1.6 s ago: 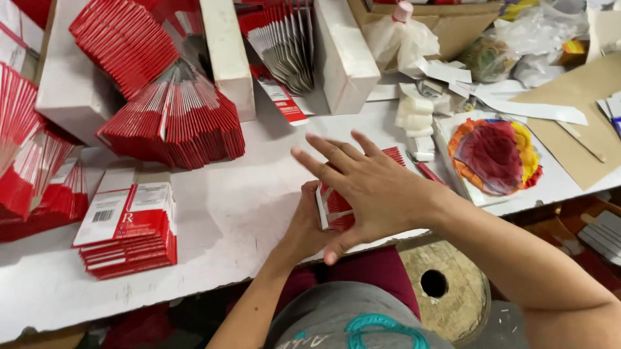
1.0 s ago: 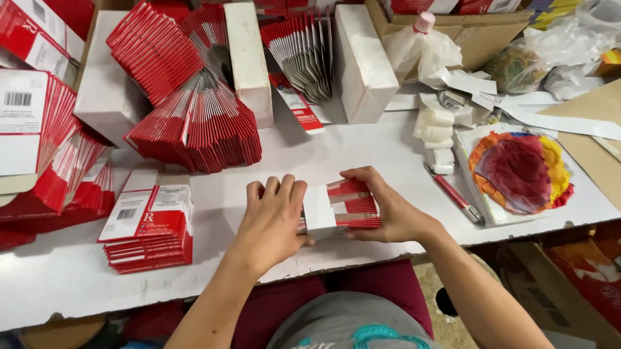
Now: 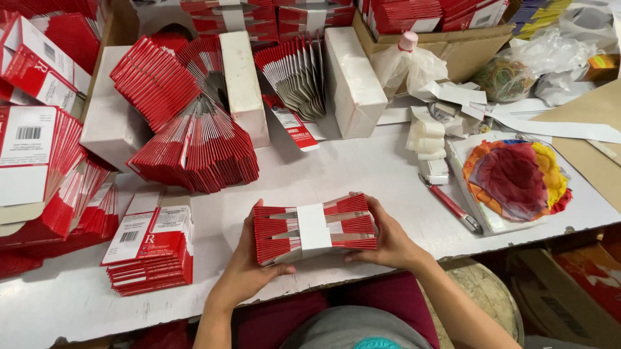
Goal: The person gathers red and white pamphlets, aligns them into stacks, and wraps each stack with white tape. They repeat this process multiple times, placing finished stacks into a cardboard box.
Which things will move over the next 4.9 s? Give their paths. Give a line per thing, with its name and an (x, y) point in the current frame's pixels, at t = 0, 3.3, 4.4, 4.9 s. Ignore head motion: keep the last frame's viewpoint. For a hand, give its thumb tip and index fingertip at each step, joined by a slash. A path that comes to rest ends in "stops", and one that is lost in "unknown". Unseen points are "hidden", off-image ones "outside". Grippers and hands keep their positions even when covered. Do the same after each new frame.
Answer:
red pamphlet bundle with white tape band: (314, 230) (306, 233) outside hidden
left hand: (297, 273)/(260, 200) (259, 256)/(246, 231) outside unknown
right hand: (348, 262)/(356, 193) (285, 60)/(275, 24) (361, 258)/(357, 251) (361, 245)/(357, 240)

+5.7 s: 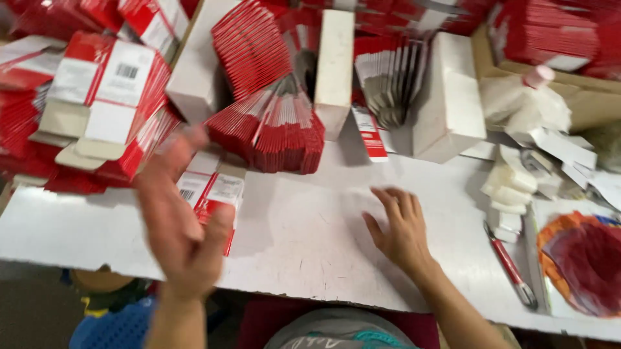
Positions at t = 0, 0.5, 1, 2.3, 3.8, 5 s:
stack of narrow red and white pamphlets: (388, 78) (387, 73) (393, 68) (400, 206) (403, 208) (404, 209)
left hand: (240, 202)/(185, 144) (370, 192)/(352, 151) (372, 173)/(358, 138) (382, 237)/(370, 159) (383, 242)/(377, 167) (380, 240)/(378, 166)
right hand: (367, 214)/(376, 187) (375, 125)/(383, 89) (396, 74)/(421, 25) (419, 244)/(447, 190) (384, 234)/(383, 238) (380, 240)/(385, 211)

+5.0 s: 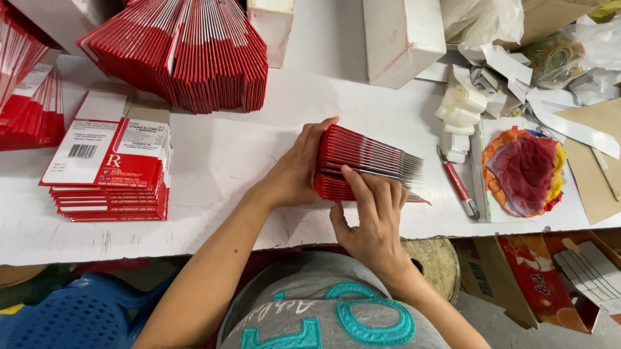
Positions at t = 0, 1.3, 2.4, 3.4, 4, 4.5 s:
stack of narrow red and white pamphlets: (361, 165) (311, 161) (301, 163) (301, 163) (298, 162) (304, 157)
small stack of narrow red and white pamphlets: hidden (418, 125) (404, 144) (409, 142) (401, 143) (400, 145)
left hand: (337, 201)/(336, 115) (298, 181)/(280, 148) (297, 184)/(277, 148) (296, 183)/(271, 147) (294, 184)/(277, 155) (297, 181)/(283, 161)
right hand: (338, 202)/(346, 170) (398, 175)/(389, 176) (392, 190)/(401, 137) (442, 161)/(437, 142) (414, 160)/(441, 156) (393, 159)/(405, 151)

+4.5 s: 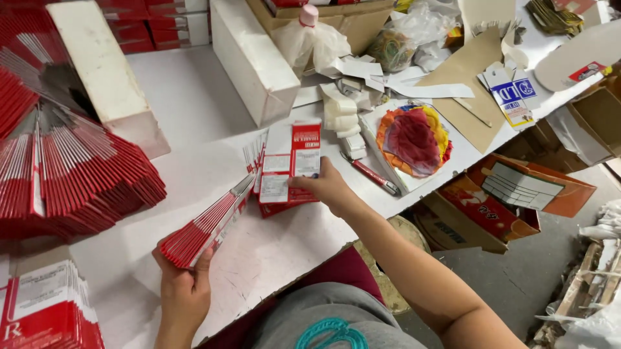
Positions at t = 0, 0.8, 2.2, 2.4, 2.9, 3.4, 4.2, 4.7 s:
stack of narrow red and white pamphlets: (206, 225) (198, 230) (220, 221) (222, 222) (224, 222) (227, 219) stops
left hand: (208, 250)/(188, 238) (197, 255)/(182, 239) (222, 255)/(183, 227) (222, 259)/(183, 229) (226, 258)/(178, 228) (225, 259)/(179, 224) (227, 262)/(206, 229) (225, 263)/(187, 226)
right hand: (289, 184)/(300, 170) (273, 191)/(271, 149) (224, 254)/(210, 249) (221, 251)/(203, 256) (222, 257)/(209, 262) (224, 261)/(190, 254) (224, 262)/(192, 256) (223, 263)/(186, 240)

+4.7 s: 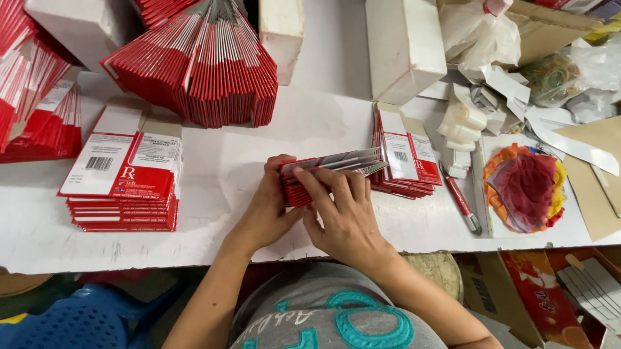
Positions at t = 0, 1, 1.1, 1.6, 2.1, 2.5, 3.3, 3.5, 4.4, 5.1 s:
stack of narrow red and white pamphlets: (328, 170) (444, 106) (425, 109) (407, 150) stops
stack of red and white Rx pamphlets: (126, 168) (126, 168) (126, 168) (126, 168) (116, 190) (104, 209) (258, 211) (273, 208) (282, 202) (281, 201)
loose red and white pamphlet: hidden (308, 173) (325, 176) (282, 208) hidden hidden hidden hidden hidden hidden
left hand: (305, 207)/(291, 158) (300, 185)/(277, 150) (321, 186)/(299, 147) (255, 241)/(260, 208) (159, 284)/(110, 218) (143, 301)/(103, 232) (256, 247)/(193, 182) (276, 235)/(208, 173) (281, 226)/(236, 186) (278, 223)/(234, 184)
right hand: (312, 206)/(300, 169) (438, 124)/(485, 78) (419, 124)/(452, 83) (329, 128)/(360, 112) (181, 194)/(182, 160) (149, 189)/(166, 151) (329, 204)/(304, 157) (352, 198)/(316, 165) (274, 238)/(264, 239) (278, 243)/(251, 226)

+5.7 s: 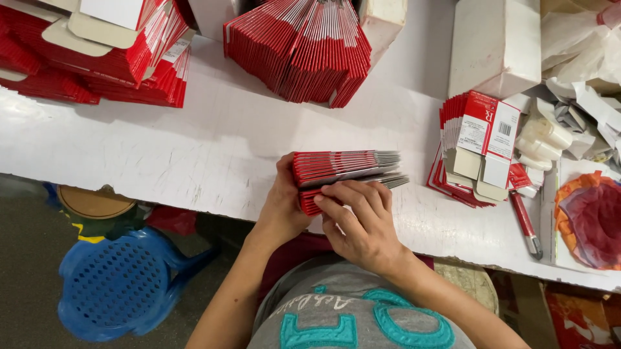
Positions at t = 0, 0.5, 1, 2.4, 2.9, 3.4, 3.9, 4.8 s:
stack of red and white Rx pamphlets: (342, 173) (343, 171) (333, 172) (312, 176) (261, 193) (268, 197) (247, 166) (282, 162)
small stack of red and white Rx pamphlets: hidden hidden (334, 207) (476, 164) (488, 175) (488, 175) (488, 175) hidden
thick stack of red pamphlets: outside outside outside outside outside outside outside (429, 170)
left hand: (328, 201)/(307, 156) (329, 201)/(299, 153) (302, 208)/(301, 163) (298, 202)/(277, 167) (241, 209)/(228, 187) (242, 208)/(229, 191) (225, 193)/(217, 172) (259, 189)/(245, 169)
right hand: (330, 209)/(319, 196) (330, 214)/(319, 182) (339, 215)/(324, 195) (466, 213)/(488, 188) (356, 125)/(363, 102) outside outside (458, 197)/(458, 137)

